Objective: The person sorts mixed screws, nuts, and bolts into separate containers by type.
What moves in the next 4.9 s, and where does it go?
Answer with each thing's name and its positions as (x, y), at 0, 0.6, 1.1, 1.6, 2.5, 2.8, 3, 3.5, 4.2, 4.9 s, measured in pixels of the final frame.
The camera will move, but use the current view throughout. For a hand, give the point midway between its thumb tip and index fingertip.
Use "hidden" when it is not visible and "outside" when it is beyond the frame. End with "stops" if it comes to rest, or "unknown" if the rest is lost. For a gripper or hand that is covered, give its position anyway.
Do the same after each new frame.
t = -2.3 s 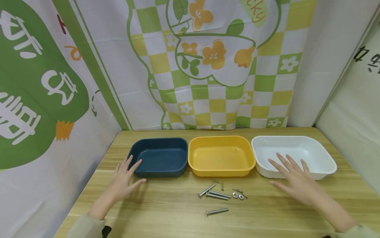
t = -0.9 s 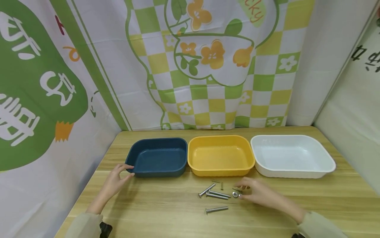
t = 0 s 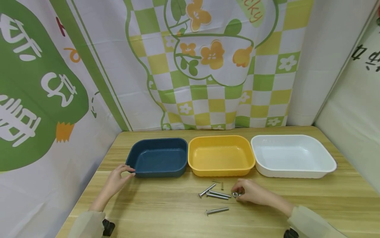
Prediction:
silver hex nut: (235, 194) (234, 194) (228, 188) (220, 184) (202, 175) (196, 172) (193, 171) (184, 167) (177, 165) (165, 161)
right hand: (236, 194) (235, 193) (229, 187) (222, 184) (204, 175) (198, 171) (195, 170) (186, 167) (180, 165) (179, 162)

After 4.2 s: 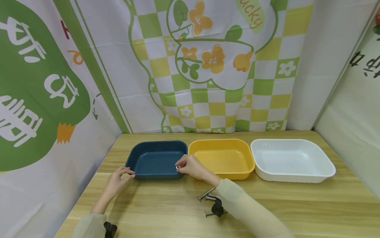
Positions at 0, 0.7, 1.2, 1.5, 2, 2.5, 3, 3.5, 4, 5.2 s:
silver hex nut: (178, 167) (164, 162) (154, 159) stops
right hand: (179, 167) (179, 165) (181, 166) (183, 167) (190, 171) (201, 176) (213, 182) (223, 187) (232, 193) (241, 199)

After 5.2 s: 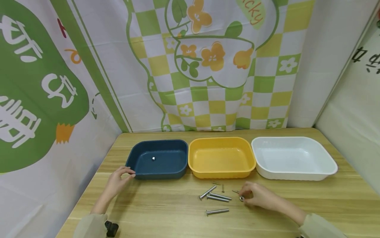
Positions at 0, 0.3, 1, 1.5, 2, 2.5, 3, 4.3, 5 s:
silver hex nut: (242, 198) (242, 199) (242, 198) (242, 198) (242, 198) (238, 194) (232, 191) (205, 178) (194, 174)
right hand: (242, 198) (242, 199) (242, 198) (241, 198) (241, 198) (238, 194) (232, 190) (206, 178) (195, 174)

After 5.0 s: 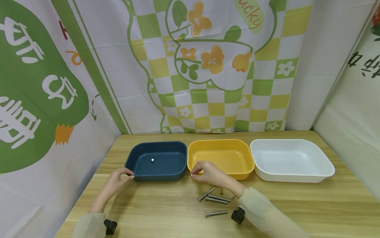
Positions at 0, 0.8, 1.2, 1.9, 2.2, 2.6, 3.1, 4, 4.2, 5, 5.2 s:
silver hex nut: (193, 175) (184, 171) (179, 169) (175, 167) (175, 169) stops
left hand: (138, 175) (138, 175) (138, 175) (138, 175) (138, 175) (138, 175) (140, 172) (168, 167) (175, 167) (192, 169) (195, 169)
right hand: (194, 175) (186, 171) (181, 168) (177, 167) (177, 166) (178, 165) (183, 165) (201, 174) (206, 176) (217, 188) (218, 193)

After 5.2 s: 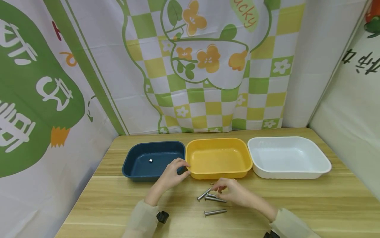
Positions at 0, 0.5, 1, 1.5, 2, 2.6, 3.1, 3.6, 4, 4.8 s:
long silver bolt: (215, 212) (215, 212) (215, 212) (216, 213) (216, 213) (216, 212) (217, 206) (217, 196) (218, 189) (221, 177)
left hand: (193, 169) (200, 172) stops
right hand: (216, 192) (219, 204) (219, 208) (219, 210) (219, 211) (219, 211) (219, 205) (221, 196) (224, 189) (228, 176)

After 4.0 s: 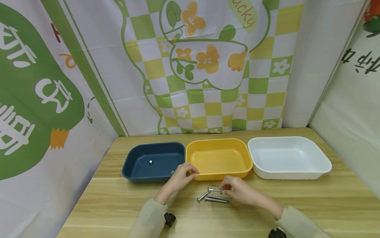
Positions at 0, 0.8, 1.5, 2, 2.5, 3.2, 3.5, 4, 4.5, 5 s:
long silver bolt: (218, 190) (222, 178) (225, 167) (226, 165) (226, 163) (227, 161) (230, 168) (230, 168) hidden hidden
right hand: (224, 190) (228, 177) (229, 168) (230, 165) (231, 163) (231, 161) (232, 158) (231, 157) (230, 160) (227, 165)

